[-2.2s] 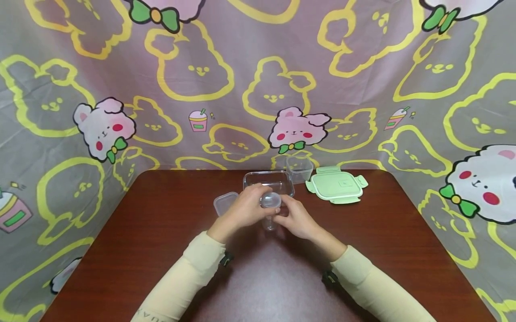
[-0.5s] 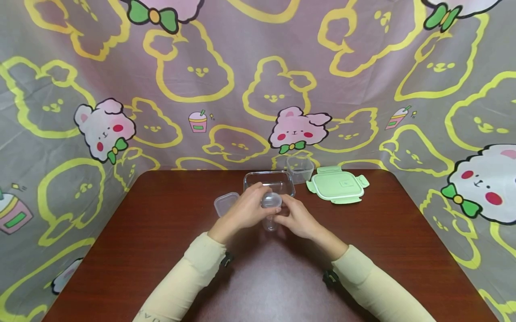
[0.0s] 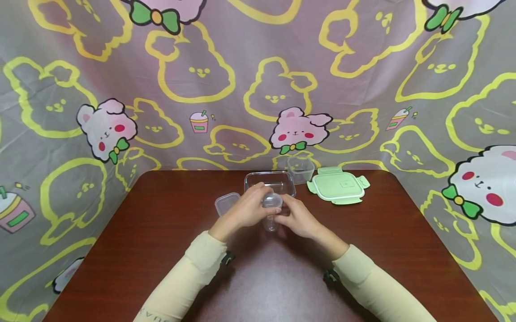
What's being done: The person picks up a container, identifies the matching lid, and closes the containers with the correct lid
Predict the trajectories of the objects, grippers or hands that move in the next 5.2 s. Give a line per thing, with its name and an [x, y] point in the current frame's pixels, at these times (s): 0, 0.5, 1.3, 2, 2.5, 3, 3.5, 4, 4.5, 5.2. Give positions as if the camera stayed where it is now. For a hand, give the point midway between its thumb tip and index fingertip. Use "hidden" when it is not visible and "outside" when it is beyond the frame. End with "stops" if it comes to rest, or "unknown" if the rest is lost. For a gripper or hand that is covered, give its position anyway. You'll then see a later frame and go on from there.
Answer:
round translucent lid: [272, 200] [272, 200] [273, 200] [272, 201] [272, 200] [272, 201] [270, 200] [267, 198] [262, 198] [241, 195]
small clear cylindrical jar: [272, 216] [271, 216] [272, 216] [271, 216] [272, 216] [272, 215] [269, 215] [266, 215] [263, 215] [242, 212]
left hand: [277, 203] [277, 203] [277, 203] [276, 203] [275, 202] [276, 202] [274, 202] [271, 200] [266, 198] [245, 195]
right hand: [270, 210] [271, 209] [271, 209] [271, 209] [272, 210] [271, 211] [272, 211] [272, 212] [274, 213] [281, 211]

